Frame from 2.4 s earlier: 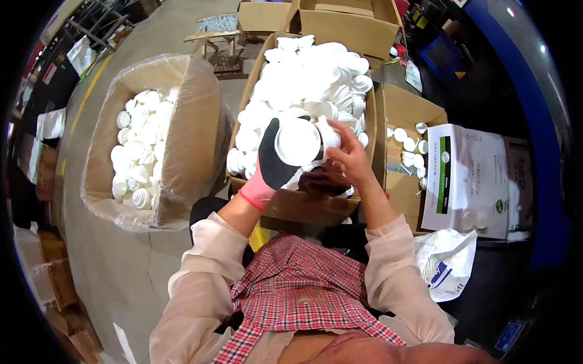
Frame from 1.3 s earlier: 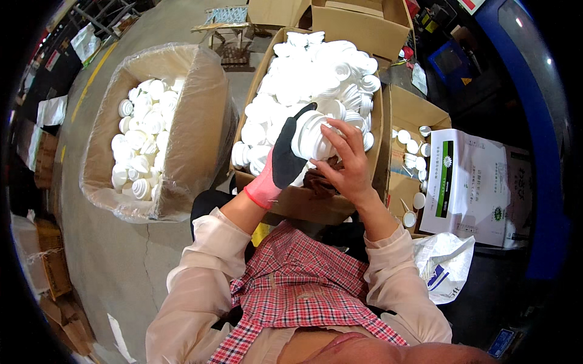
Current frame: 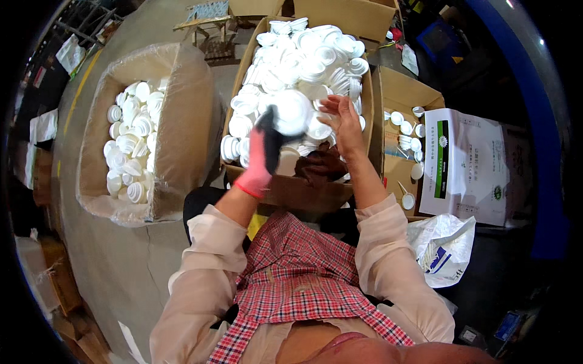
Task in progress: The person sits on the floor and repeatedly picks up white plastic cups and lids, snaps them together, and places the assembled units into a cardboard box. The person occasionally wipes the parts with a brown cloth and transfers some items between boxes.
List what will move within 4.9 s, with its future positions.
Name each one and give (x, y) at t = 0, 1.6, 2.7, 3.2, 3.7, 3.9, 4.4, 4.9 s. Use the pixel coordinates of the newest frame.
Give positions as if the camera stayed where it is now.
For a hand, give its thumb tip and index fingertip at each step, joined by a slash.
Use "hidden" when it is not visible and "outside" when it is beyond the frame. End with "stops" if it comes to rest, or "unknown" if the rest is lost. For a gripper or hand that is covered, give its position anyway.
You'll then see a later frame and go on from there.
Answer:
large white plastic lid: hidden (293, 123) (296, 120) (313, 130) (304, 122) (165, 78) hidden hidden
large white plastic lid: hidden hidden hidden hidden hidden hidden (275, 119) (269, 104)
left hand: (270, 117)/(274, 111) (280, 120)/(293, 99) (299, 130)/(298, 101) (316, 137)/(312, 109) (283, 132)/(278, 113) (187, 104)/(202, 87) (273, 120)/(263, 109) (239, 93)/(272, 85)
right hand: (338, 102)/(327, 107) (322, 142)/(326, 106) (306, 145)/(309, 111) (323, 123)/(323, 104) (340, 100)/(323, 111) (305, 134)/(308, 128) (301, 118)/(302, 105) (312, 136)/(313, 129)

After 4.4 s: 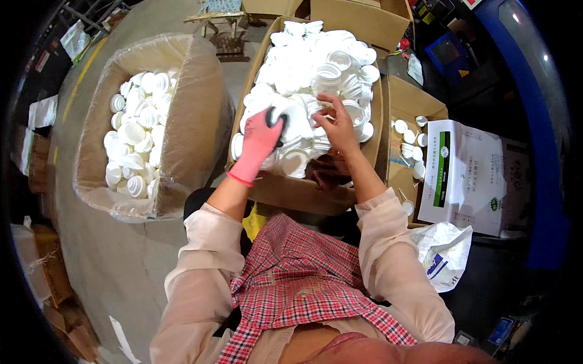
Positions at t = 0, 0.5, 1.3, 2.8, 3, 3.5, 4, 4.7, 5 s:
large white plastic lid: (288, 122) (287, 106) (305, 109) (311, 123) (312, 123) (328, 137) (327, 136) (312, 133) (309, 139)
small white plastic cap: hidden (325, 125) (352, 120) (327, 129) (327, 129) hidden hidden hidden hidden
left hand: (287, 122)/(275, 111) (257, 93)/(290, 87) (286, 112)/(305, 97) (294, 112)/(314, 98) (293, 113)/(315, 97) (331, 151)/(326, 111) (311, 136)/(309, 126) (307, 122)/(314, 116) (302, 128)/(312, 123)
right hand: (314, 122)/(315, 109) (320, 140)/(321, 133) (337, 136)/(353, 97) (317, 149)/(329, 111) (316, 149)/(329, 111) (343, 128)/(341, 107) (356, 106)/(333, 114) (313, 165)/(327, 110) (310, 170)/(322, 117)

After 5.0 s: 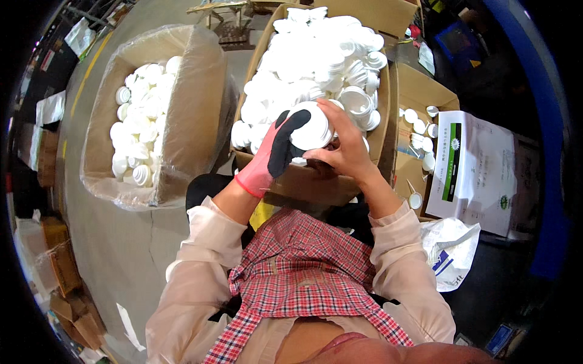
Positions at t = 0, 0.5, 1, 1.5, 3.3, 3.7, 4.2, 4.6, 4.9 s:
large white plastic lid: hidden hidden (244, 90) (302, 106) (301, 115) (327, 124) (309, 107) (292, 104) (298, 121)
small white plastic cap: hidden hidden hidden (329, 109) (319, 120) hidden hidden hidden hidden
left hand: (300, 114)/(312, 109) (234, 98)/(246, 87) (232, 96)/(241, 81) (277, 97)/(293, 84) (297, 109)/(310, 91) (326, 141)/(320, 109) (288, 101)/(306, 98) (268, 96)/(286, 92) (292, 111)/(302, 105)
right hand: (309, 158)/(321, 102) (307, 136)/(310, 132) (279, 135)/(286, 131) (321, 117)/(332, 113) (312, 141)/(313, 103) (345, 100)/(331, 102) (375, 88)/(351, 85) (334, 113)/(339, 92) (298, 158)/(311, 101)

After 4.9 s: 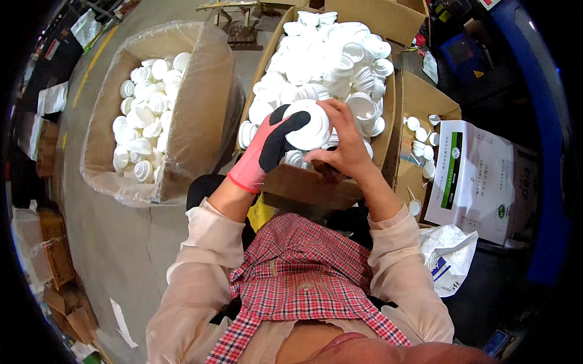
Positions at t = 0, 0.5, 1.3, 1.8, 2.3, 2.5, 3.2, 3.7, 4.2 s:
large white plastic lid: (306, 125) (227, 75) hidden hidden hidden hidden hidden hidden hidden
left hand: (301, 114)/(310, 109) (215, 94)/(227, 72) (239, 81)/(260, 77) (247, 80)/(269, 77) (272, 83)/(291, 83) (311, 101)/(320, 99) (329, 194)/(344, 170) (329, 199)/(337, 181) (337, 198)/(346, 178)
right hand: (305, 161)/(320, 105) (342, 140)/(353, 111) unknown

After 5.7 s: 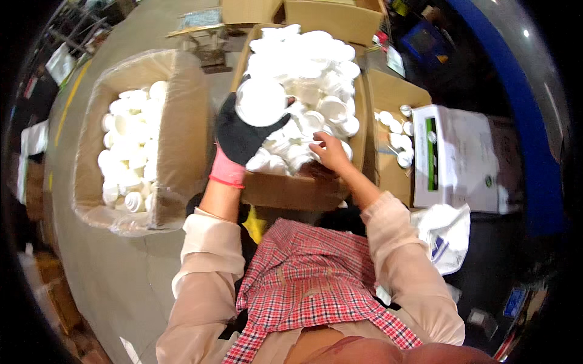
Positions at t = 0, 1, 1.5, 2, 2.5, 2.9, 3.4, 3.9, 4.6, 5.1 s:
large white plastic lid: (261, 101) (299, 118) (303, 123) (303, 122) (324, 128) (273, 115) (286, 124) (313, 159) (259, 114) hidden
small white plastic cap: hidden (331, 119) (317, 126) (318, 124) hidden hidden hidden hidden hidden hidden
brown cloth: (319, 171) (319, 171) (319, 171) (319, 171) (319, 171) (317, 171) (323, 136) (313, 133) (318, 162) (317, 166)
left hand: (222, 92)/(258, 76) (311, 130)/(303, 102) (311, 137)/(306, 105) (317, 133)/(309, 109) (312, 140)/(305, 122) (281, 121)/(267, 106) (286, 125)/(284, 114) (320, 168)/(310, 137) (235, 113)/(243, 103) (252, 113)/(268, 111)
right hand: (313, 147)/(318, 135) (325, 138)/(335, 102) (314, 145)/(317, 109) (313, 145)/(315, 109) (348, 104)/(334, 118) (319, 161)/(319, 154) (326, 132)/(326, 133) (313, 145)/(314, 138) (314, 153)/(313, 150) (324, 155)/(330, 131)

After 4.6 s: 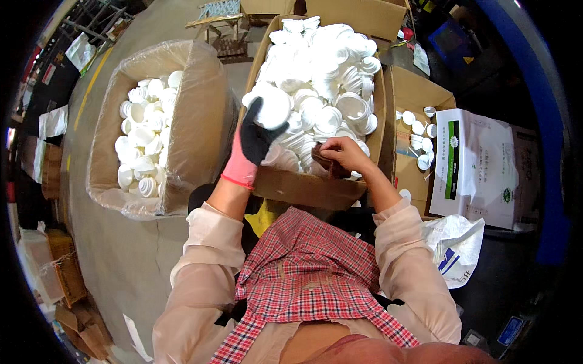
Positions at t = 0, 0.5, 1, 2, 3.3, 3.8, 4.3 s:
large white plastic lid: hidden hidden (314, 118) (313, 129) (331, 135) (292, 108) (322, 134)
small white plastic cap: hidden hidden (354, 151) (329, 132) hidden hidden hidden
brown cloth: (329, 160) (327, 164) (327, 164) (327, 164) (327, 164) (321, 164) (348, 136)
left hand: (245, 106)/(255, 95) (262, 106)/(280, 104) (289, 108)/(312, 104) (323, 142)/(315, 107) (326, 148)/(318, 129) (275, 104)/(291, 96) (328, 152)/(320, 126)
right hand: (328, 150)/(327, 146) (339, 151)/(347, 127) (357, 158)/(355, 138) (325, 152)/(322, 119) (350, 109)/(342, 122) (336, 168)/(338, 156) (345, 130)/(346, 120)

